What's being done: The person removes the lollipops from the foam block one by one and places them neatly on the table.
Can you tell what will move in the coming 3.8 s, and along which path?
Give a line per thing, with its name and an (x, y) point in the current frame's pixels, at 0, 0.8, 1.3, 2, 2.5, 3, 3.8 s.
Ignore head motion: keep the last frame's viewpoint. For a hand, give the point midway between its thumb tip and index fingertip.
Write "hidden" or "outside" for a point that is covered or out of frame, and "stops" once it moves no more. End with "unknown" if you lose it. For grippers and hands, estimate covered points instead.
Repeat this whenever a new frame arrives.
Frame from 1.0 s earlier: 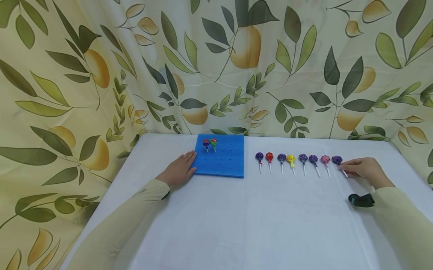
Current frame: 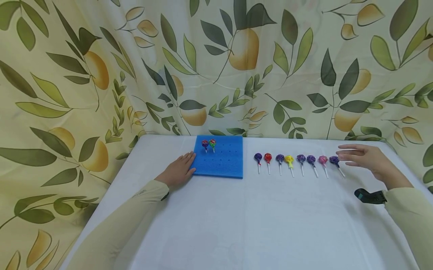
right hand: (342, 152) (299, 137) (261, 139) (236, 142) (225, 143) (220, 143) (220, 145)

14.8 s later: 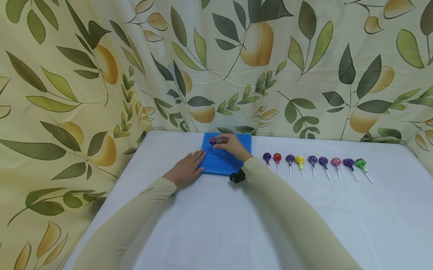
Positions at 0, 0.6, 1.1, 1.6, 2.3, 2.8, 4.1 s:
purple and red lollipop: (212, 142) (213, 142) (214, 140) (215, 136) (224, 132) (232, 130) (282, 133)
right hand: (222, 142) (221, 143) (220, 142) (222, 138) (231, 135) (240, 135) (290, 141)

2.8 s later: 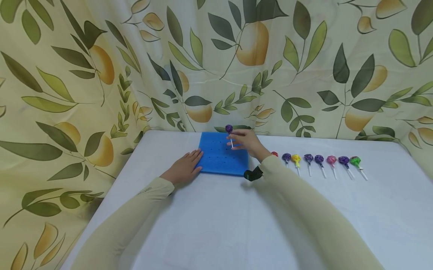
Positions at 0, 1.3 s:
purple and red lollipop: (229, 130) (278, 132)
right hand: (237, 134) (285, 140)

